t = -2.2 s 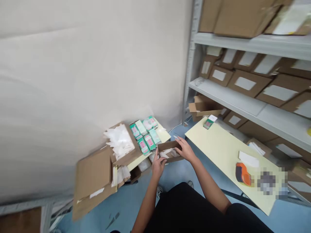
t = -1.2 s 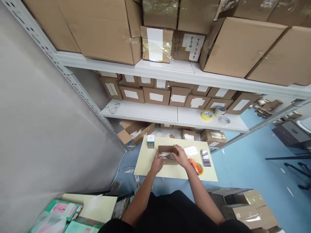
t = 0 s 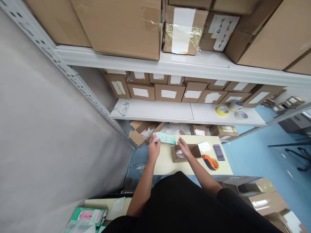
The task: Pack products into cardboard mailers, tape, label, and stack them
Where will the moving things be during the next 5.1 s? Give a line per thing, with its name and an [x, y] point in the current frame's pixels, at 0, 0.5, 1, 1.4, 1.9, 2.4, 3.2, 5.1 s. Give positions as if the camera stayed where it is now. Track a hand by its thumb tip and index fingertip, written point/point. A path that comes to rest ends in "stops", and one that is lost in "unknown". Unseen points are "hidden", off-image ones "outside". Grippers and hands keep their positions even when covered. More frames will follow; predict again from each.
brown cardboard mailer box: [185, 153] [185, 153] [190, 173] [189, 171] [186, 162] [185, 154] [190, 162] outside
green product carton: [166, 138] [188, 149] [187, 154] [187, 158] [187, 162] [185, 157] [193, 164] outside
left hand: [159, 139]/[156, 134] [180, 150]/[177, 145] [188, 164]/[185, 153] [188, 169]/[182, 158] [178, 149]/[173, 147] [183, 167]/[181, 156] [192, 173]/[192, 174] outside
right hand: [177, 141]/[177, 137] [200, 150]/[201, 145] [201, 153]/[201, 147] [200, 169]/[202, 164] [202, 164]/[201, 154] [196, 154]/[196, 146] [211, 165]/[208, 154] outside

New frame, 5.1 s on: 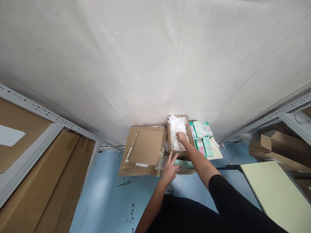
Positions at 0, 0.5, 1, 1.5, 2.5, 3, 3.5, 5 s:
brown cardboard mailer box: [184, 167] [187, 167] [195, 167] [245, 190] outside outside outside [305, 208]
green product carton: [184, 164] [186, 163] [196, 168] [246, 192] outside [310, 205] [307, 210] hidden
piece of white packing paper: [179, 133] [190, 145] hidden hidden hidden hidden hidden hidden
left hand: [177, 170]/[180, 171] [178, 169]/[182, 170] [188, 173]/[190, 175] [233, 192]/[233, 196] outside/[308, 211] [292, 191]/[297, 180] [292, 198]/[297, 198] [294, 199]/[296, 198]
right hand: [176, 137]/[174, 136] [192, 145]/[188, 143] [205, 167]/[205, 156] [262, 199]/[263, 186] outside outside outside [310, 226]/outside

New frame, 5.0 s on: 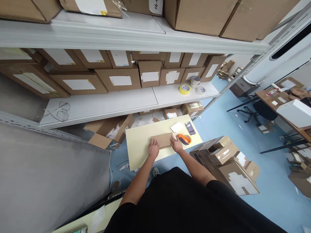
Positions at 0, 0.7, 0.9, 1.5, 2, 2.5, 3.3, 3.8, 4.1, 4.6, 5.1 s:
brown cardboard mailer box: [163, 140] [168, 139] [167, 139] [167, 140] [169, 141] [173, 142] stops
orange and blue tape dispenser: [184, 139] [182, 138] [182, 139] [180, 134] [175, 138] [175, 138] [173, 138] [169, 139] stops
left hand: [159, 146]/[158, 141] [165, 146]/[163, 140] [164, 147]/[162, 140] [166, 150]/[162, 141] [167, 139]/[164, 138] [172, 134]/[172, 135] [155, 143]/[155, 143] [155, 145]/[155, 146] [158, 144]/[158, 145] [164, 148]/[157, 136] [166, 149]/[160, 136]
right hand: [172, 142]/[169, 138] [185, 139]/[185, 137] [183, 143]/[182, 140] [186, 138]/[184, 136] [180, 138]/[179, 138] [180, 140]/[179, 139] [177, 139]/[177, 138] [173, 140]/[174, 137] stops

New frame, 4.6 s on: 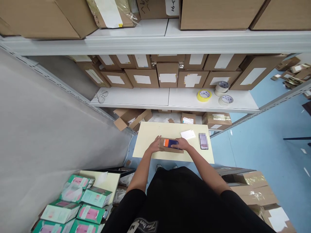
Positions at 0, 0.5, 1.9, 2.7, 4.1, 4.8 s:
brown cardboard mailer box: [171, 147] [171, 147] [172, 144] [150, 143] [148, 141] [160, 147]
orange and blue tape dispenser: [171, 143] [171, 143] [191, 148] [159, 143] [155, 143] [165, 147]
left hand: [163, 150]/[161, 136] [163, 152]/[164, 137] [163, 151]/[163, 136] [145, 139]/[147, 138] [143, 135]/[144, 133] [155, 141]/[156, 139]
right hand: [171, 146]/[174, 144] [170, 146]/[174, 143] [187, 147]/[193, 148] [156, 143]/[164, 144] [153, 142]/[160, 145] [164, 146]/[170, 147]

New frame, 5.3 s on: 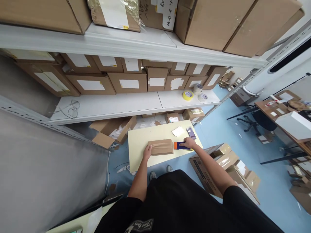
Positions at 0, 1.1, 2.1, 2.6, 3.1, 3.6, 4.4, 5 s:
brown cardboard mailer box: [161, 147] [155, 146] [154, 146] [157, 144] [159, 139] stops
left hand: [151, 144]/[151, 144] [149, 143]/[147, 142] [148, 143]/[147, 142] [152, 143]/[150, 139] [157, 139]/[154, 135] [174, 132]/[172, 130] [173, 130]/[173, 129] [173, 127]/[171, 131]
right hand: [179, 145]/[184, 144] [176, 143]/[181, 141] [181, 145]/[180, 143] [167, 141]/[164, 140] [174, 136]/[173, 133] [180, 131]/[180, 128] stops

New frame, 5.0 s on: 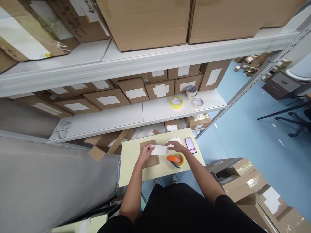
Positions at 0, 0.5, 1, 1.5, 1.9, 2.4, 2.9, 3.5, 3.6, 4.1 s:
white shipping label: [158, 150] [156, 153] [147, 155] [148, 149] [145, 149] [143, 150] [155, 160] [155, 156] [153, 156] [106, 153]
left hand: [154, 146]/[154, 150] [150, 151]/[146, 159] [141, 155]/[141, 159] [151, 156]/[148, 156] [149, 157]/[148, 156] [147, 158]/[146, 156] [156, 158]/[155, 156] [155, 156]/[157, 156] [153, 156]/[156, 156] [98, 158]/[105, 157]
right hand: [169, 148]/[166, 146] [165, 147]/[165, 147] [171, 146]/[171, 146] [161, 158]/[159, 154] [157, 159]/[157, 158] [155, 160]/[155, 160] [156, 159]/[157, 159] [155, 156]/[157, 156] [153, 156]/[155, 156] [140, 149]/[144, 150]

